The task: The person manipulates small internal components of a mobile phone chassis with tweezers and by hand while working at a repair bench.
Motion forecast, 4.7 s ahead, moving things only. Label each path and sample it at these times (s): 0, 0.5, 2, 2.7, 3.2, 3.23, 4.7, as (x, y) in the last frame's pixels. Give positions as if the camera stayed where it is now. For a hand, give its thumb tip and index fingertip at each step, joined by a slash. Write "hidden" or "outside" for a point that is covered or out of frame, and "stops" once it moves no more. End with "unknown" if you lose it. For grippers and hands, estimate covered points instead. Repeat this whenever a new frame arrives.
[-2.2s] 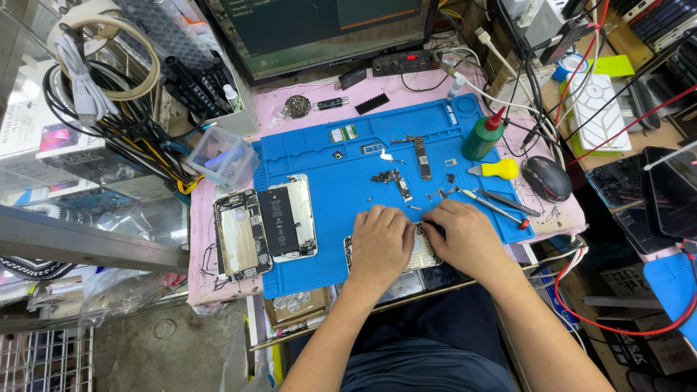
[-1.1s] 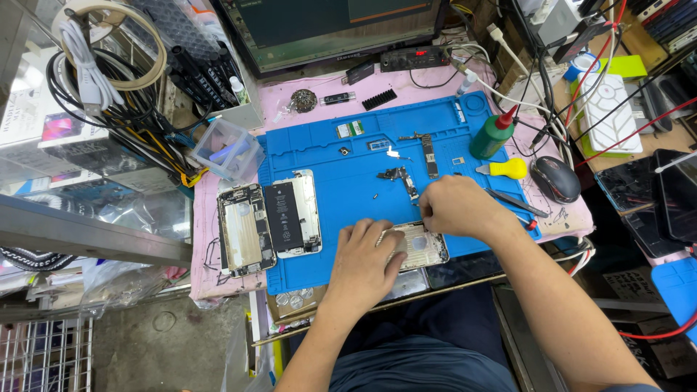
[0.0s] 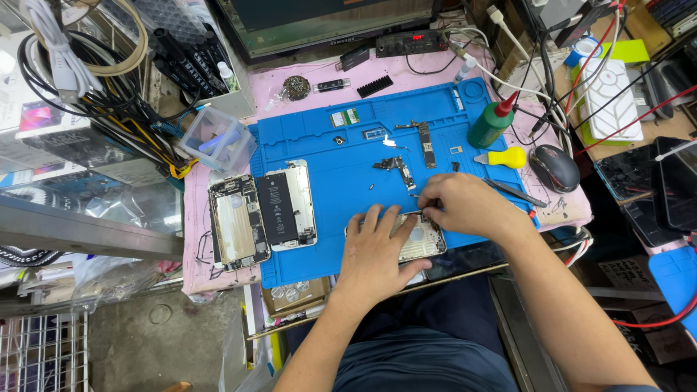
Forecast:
left hand: (430, 264)/(411, 218) (428, 263)/(411, 218) (376, 272)/(371, 223) (371, 272)/(367, 226) (372, 268)/(370, 223) (372, 269)/(371, 224) (374, 270)/(375, 227)
right hand: (429, 215)/(423, 209) (426, 217)/(431, 213) (468, 183)/(467, 172) (469, 177)/(465, 170) (472, 179)/(469, 169) (472, 180)/(469, 170) (464, 183)/(462, 171)

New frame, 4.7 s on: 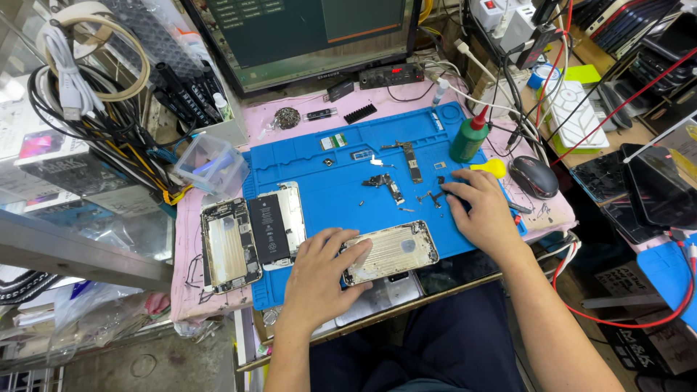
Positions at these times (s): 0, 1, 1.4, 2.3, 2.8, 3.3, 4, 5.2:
tiny thin metal phone part: (407, 209) (406, 208) hidden hidden (416, 272) (418, 276) (432, 263) hidden
left hand: (368, 289)/(367, 244) (371, 292)/(366, 250) (369, 294)/(364, 251) (404, 262)/(401, 250) (404, 272)/(398, 263) (413, 287)/(406, 275) (400, 284)/(387, 248) (393, 287)/(395, 233)
right hand: (450, 199)/(447, 188) (413, 211)/(415, 209) (414, 209)/(418, 206) (424, 262)/(422, 253) (428, 272)/(428, 263) (431, 287)/(434, 281) (436, 267)/(437, 259) (423, 257)/(426, 252)

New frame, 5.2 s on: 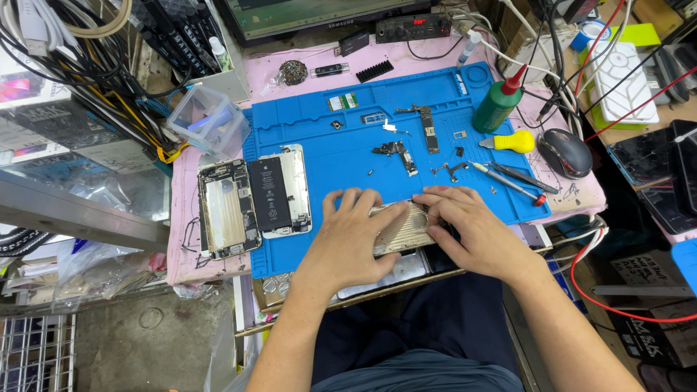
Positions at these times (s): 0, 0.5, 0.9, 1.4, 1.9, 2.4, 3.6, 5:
left hand: (397, 261)/(403, 205) (391, 258)/(409, 200) (390, 260)/(406, 203) (394, 255)/(407, 202) (395, 254)/(409, 205) (394, 257)/(406, 206) (390, 255)/(381, 213) (393, 269)/(382, 209)
right hand: (431, 232)/(435, 227) (429, 227)/(437, 224) (434, 226)/(437, 222) (432, 229)/(438, 226) (441, 204)/(444, 197) (427, 201)/(431, 198) stops

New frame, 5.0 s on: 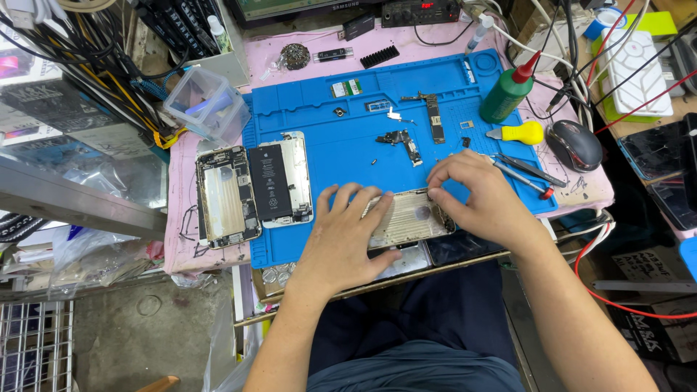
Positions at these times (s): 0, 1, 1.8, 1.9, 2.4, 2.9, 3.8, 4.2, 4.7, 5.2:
tiny thin metal phone part: hidden (443, 214) (432, 239) (431, 239) hidden hidden hidden hidden hidden hidden
left hand: (397, 259)/(387, 197) (411, 219)/(409, 212) (422, 246)/(419, 240) (423, 246)/(420, 238) (391, 219)/(388, 214) (401, 201)/(412, 192) (412, 197)/(415, 194) (415, 192)/(414, 193) (414, 191)/(409, 194) (414, 190)/(409, 196)
right hand: (432, 194)/(437, 188) (449, 218)/(455, 211) (445, 248)/(446, 239) (445, 247)/(447, 238) (449, 235)/(457, 191) (436, 248)/(441, 178) (433, 246)/(437, 186) (432, 245)/(435, 187) stops

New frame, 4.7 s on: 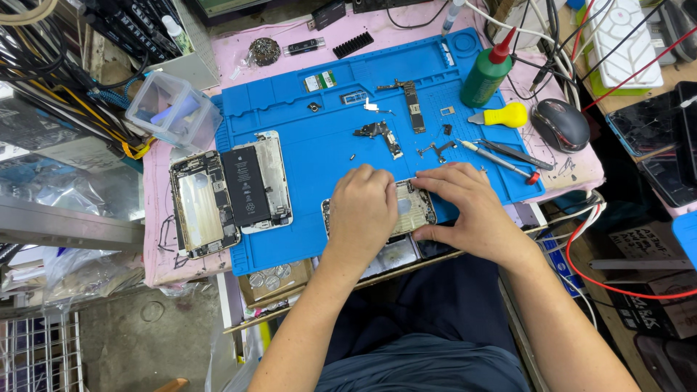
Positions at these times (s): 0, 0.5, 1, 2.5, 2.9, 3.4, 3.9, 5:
right hand: (417, 240)/(414, 183) (416, 240)/(413, 184) (414, 240)/(413, 185) (413, 240)/(406, 190) (411, 240)/(404, 189) (417, 185)/(410, 171) (409, 184)/(407, 179) (408, 184)/(401, 172)

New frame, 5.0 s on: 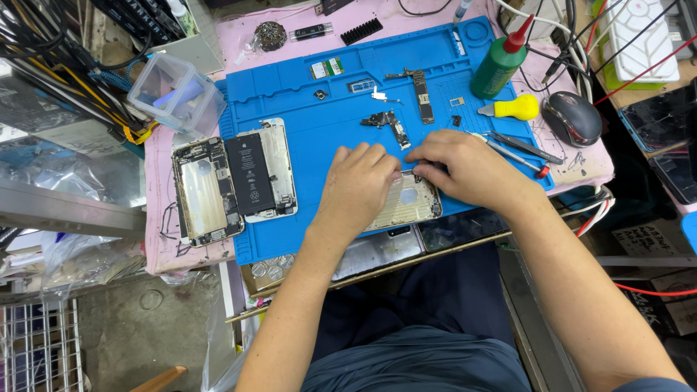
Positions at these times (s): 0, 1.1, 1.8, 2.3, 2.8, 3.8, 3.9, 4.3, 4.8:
left hand: (399, 177)/(393, 175) (398, 179)/(392, 178) (381, 174)/(375, 171) (375, 174)/(384, 158) (375, 186)/(393, 168) (378, 185)/(393, 171) (379, 187)/(394, 171) (379, 186)/(395, 168) (390, 186)/(394, 172)
right hand: (417, 174)/(410, 161) (434, 178)/(418, 171) (421, 232)/(407, 154) (422, 226)/(409, 155) stops

